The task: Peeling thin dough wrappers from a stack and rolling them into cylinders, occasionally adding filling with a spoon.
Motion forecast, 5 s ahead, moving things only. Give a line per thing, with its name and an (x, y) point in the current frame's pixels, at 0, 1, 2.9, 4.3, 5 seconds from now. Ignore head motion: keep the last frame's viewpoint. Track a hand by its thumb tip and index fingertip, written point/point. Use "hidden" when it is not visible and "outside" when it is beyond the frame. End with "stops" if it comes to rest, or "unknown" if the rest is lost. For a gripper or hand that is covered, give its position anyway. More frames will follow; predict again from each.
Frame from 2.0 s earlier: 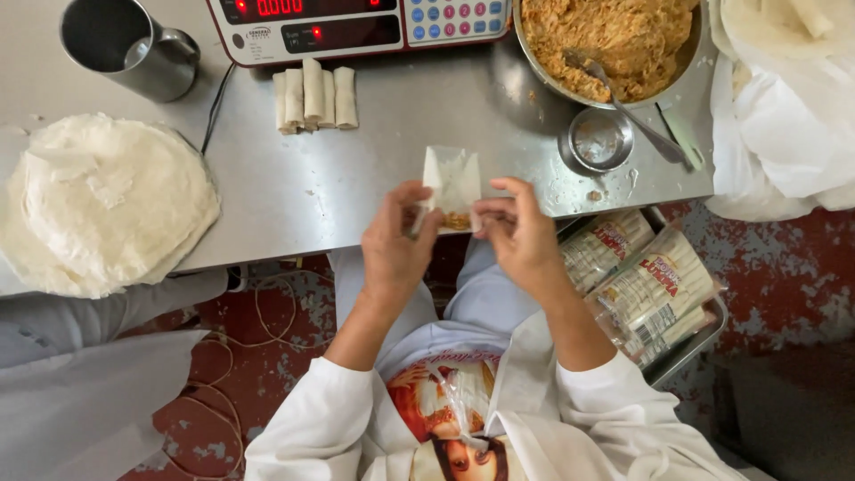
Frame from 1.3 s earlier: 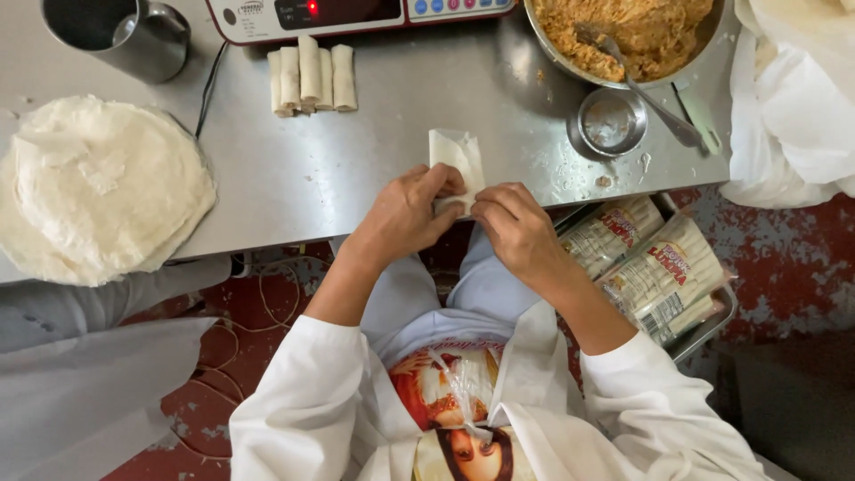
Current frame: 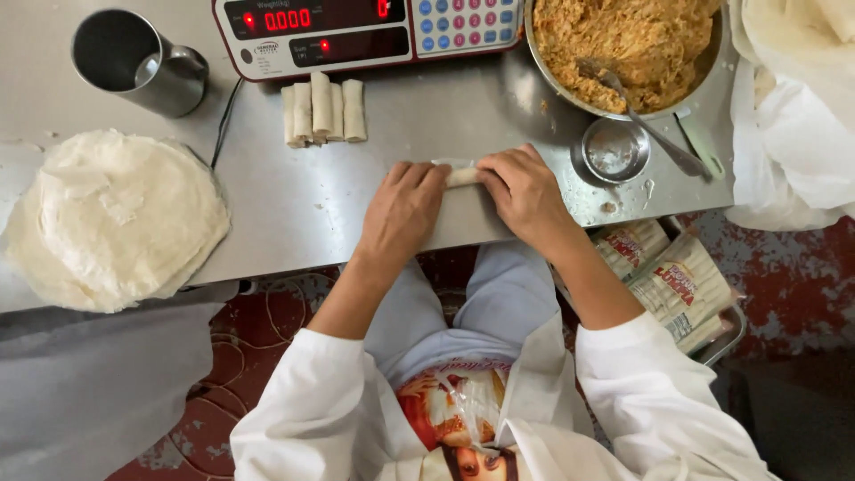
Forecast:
filled spring roll: (461, 176) (268, 116) (277, 116) stops
stack of round dough wrappers: (123, 211) (123, 211) (401, 219) (430, 207) (437, 250)
left hand: (443, 184)/(449, 173) (266, 121)/(247, 121) (341, 267)/(329, 239) (400, 236)/(393, 209) (422, 236)/(434, 256)
right hand: (476, 171)/(475, 168) (439, 203)/(444, 188) (432, 204)/(448, 164) (489, 191)/(526, 150) (465, 182)/(475, 206)

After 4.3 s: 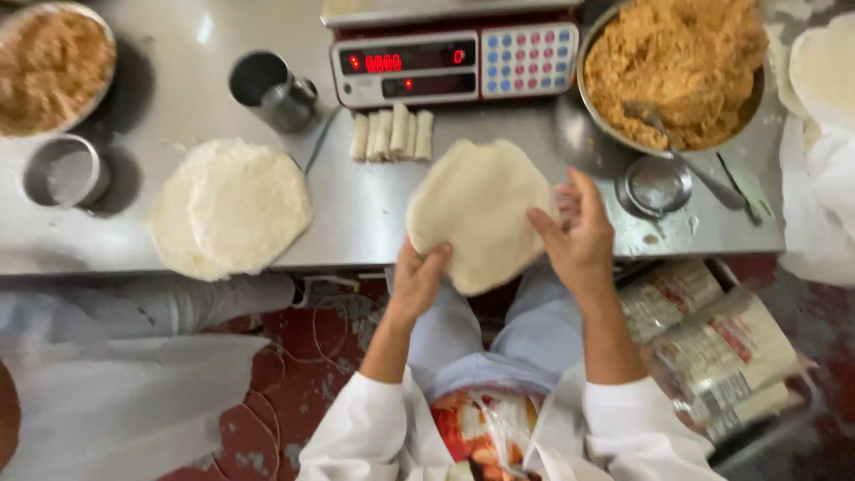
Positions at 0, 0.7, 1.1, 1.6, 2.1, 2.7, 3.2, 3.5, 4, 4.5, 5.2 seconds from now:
stack of round dough wrappers: (481, 214) (483, 249) (479, 210) (490, 222) (494, 235) (498, 226) (472, 230) (476, 205) stops
thin stack of round dough wrappers: hidden hidden hidden hidden hidden hidden (627, 210) (484, 222) (485, 238) (489, 259) (496, 263)
left hand: (452, 243)/(448, 220) (471, 241)/(481, 261) (441, 215)/(463, 201) (483, 250)/(461, 219) (448, 247)/(450, 229) (505, 228)/(512, 205) (490, 212)/(490, 185) (460, 223)/(455, 208) (486, 242)/(452, 204) (465, 238)/(464, 226) (485, 225)/(493, 223)
right hand: (534, 207)/(570, 175) (514, 198)/(521, 222) (501, 286)/(518, 256) (474, 256)/(478, 232) (527, 230)/(521, 227) (540, 176)/(537, 181) (613, 186)/(619, 182) (457, 288)/(474, 237) (481, 242)/(479, 228) (509, 238)/(507, 220) (519, 234)/(518, 231)

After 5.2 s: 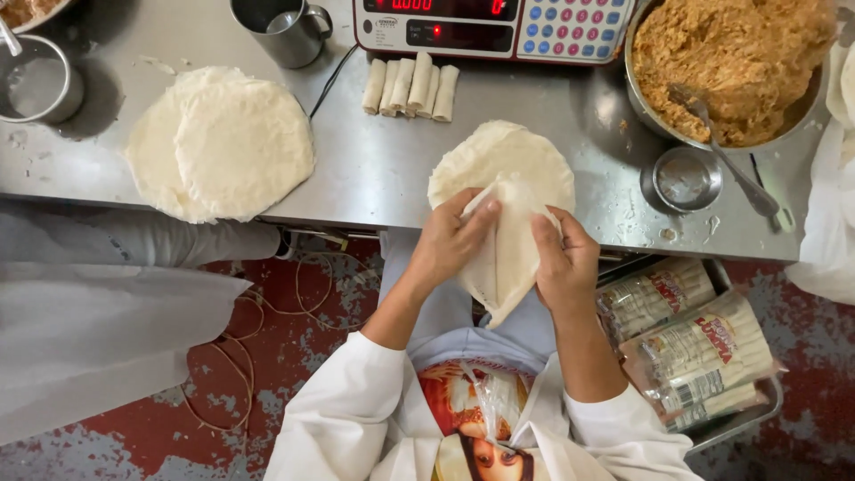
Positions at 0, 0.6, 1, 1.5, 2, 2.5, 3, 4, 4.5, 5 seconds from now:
thin stack of round dough wrappers: (505, 243) (643, 212) (519, 190) (500, 205) (496, 210) (512, 196) (530, 192) (573, 182) stops
single thin dough wrapper: hidden (421, 180) (344, 171) stops
single thin dough wrapper: hidden hidden hidden hidden hidden hidden (433, 177) (405, 183) (390, 192) (375, 212)
left hand: (501, 202)/(508, 201) (373, 156)/(386, 171) (425, 184)/(456, 187) (458, 220)/(458, 211) (485, 209)/(480, 202) (463, 187)/(458, 179) (400, 175)/(383, 182) (395, 241)/(376, 214) (358, 237)/(354, 230) (362, 239)/(361, 240)
right hand: (534, 217)/(533, 212) (718, 218)/(714, 193) (473, 219)/(486, 213) (517, 205)/(518, 202) (506, 218)/(517, 190) (577, 200)/(574, 196) unknown

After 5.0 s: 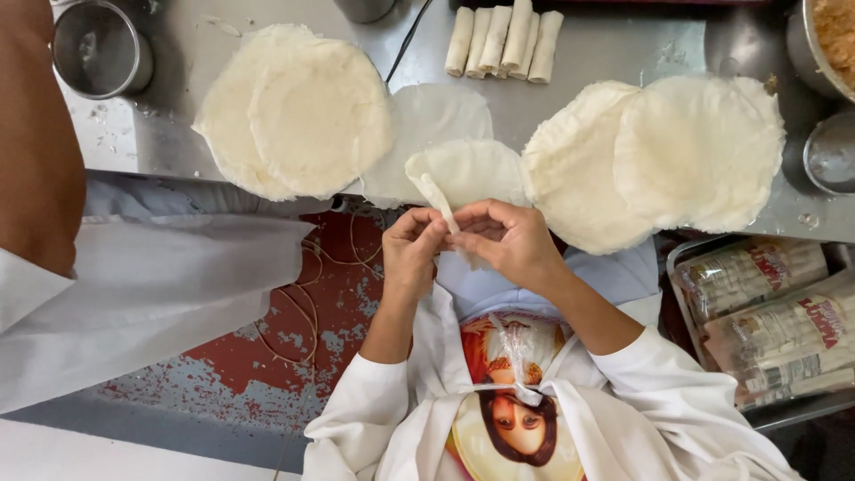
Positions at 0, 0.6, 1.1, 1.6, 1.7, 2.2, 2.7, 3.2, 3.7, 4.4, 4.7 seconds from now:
single thin dough wrapper: (464, 190) (470, 191) (471, 192) (461, 201) (463, 199) (471, 195) (472, 210) (484, 223) (518, 180) (505, 185) (504, 191)
left hand: (448, 217)/(445, 217) (463, 229)/(452, 216) (462, 235)/(455, 226) (413, 224)/(416, 222) (423, 225)/(424, 221) (458, 228)/(439, 204) (432, 213)/(438, 206) (463, 214)/(467, 196) (483, 203)/(480, 201) (479, 186)/(463, 171) (493, 175)/(493, 183)
right hand: (457, 238)/(457, 214) (468, 223)/(460, 223) (462, 225)/(461, 225) (494, 199)/(492, 206) (480, 210)/(484, 206) (471, 223)/(468, 207) (498, 200)/(494, 193) (493, 212)/(494, 203) (509, 213)/(497, 193) (520, 183)/(513, 176) (533, 180)/(534, 164)

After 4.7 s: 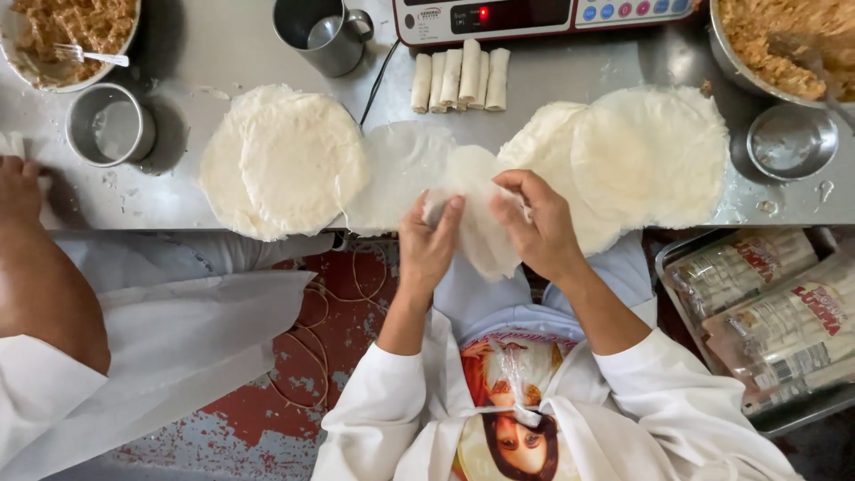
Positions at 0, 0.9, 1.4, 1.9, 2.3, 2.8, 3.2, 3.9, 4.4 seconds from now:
thin stack of round dough wrappers: (649, 158) (649, 158) (636, 141) (557, 171) (505, 201) (564, 192) (562, 185) (554, 197) (558, 195)
single thin dough wrapper: (474, 211) (491, 205) (407, 154) stops
left hand: (460, 198)/(463, 205) (448, 200)/(446, 171) (432, 181)/(429, 154) (515, 220)/(510, 210) (440, 178)/(483, 168) (513, 203)/(508, 196) (511, 213)/(516, 195) (493, 229)/(487, 216) (509, 237)/(494, 212)
right hand: (496, 198)/(496, 184) (574, 189)/(573, 160) (601, 185)/(600, 178) (505, 237)/(516, 205) (503, 250)/(497, 260) (609, 221)/(593, 229) (529, 216)/(529, 209) (524, 269)/(527, 229) (517, 226)/(512, 221)

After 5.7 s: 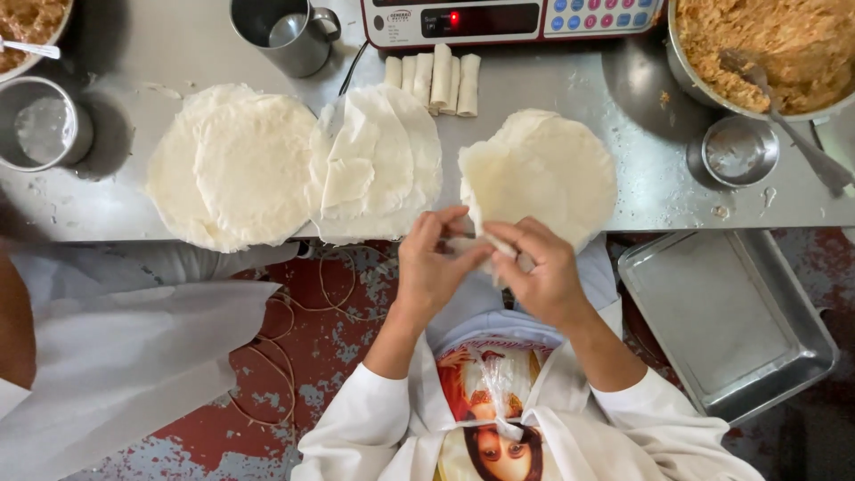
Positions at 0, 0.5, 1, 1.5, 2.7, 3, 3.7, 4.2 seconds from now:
thin stack of round dough wrappers: (518, 203) (517, 205) (514, 213) (517, 224) (542, 232) (600, 202) (536, 192) (530, 194)
single thin dough wrapper: hidden hidden hidden hidden hidden (475, 213) (371, 159) (371, 159)
left hand: (480, 242)/(460, 214) (458, 219)/(455, 191) (478, 228)/(469, 204) (484, 221)/(485, 200) (511, 206)/(493, 188) (438, 178)/(445, 197) (472, 200)/(484, 195) (504, 240)/(494, 227)
right hand: (501, 250)/(491, 225) (523, 253)/(496, 226) (515, 243)/(498, 216) (533, 224)/(523, 203) (601, 204)/(587, 196) (665, 180)/(665, 173) (515, 275)/(513, 236) (505, 219)/(506, 215)

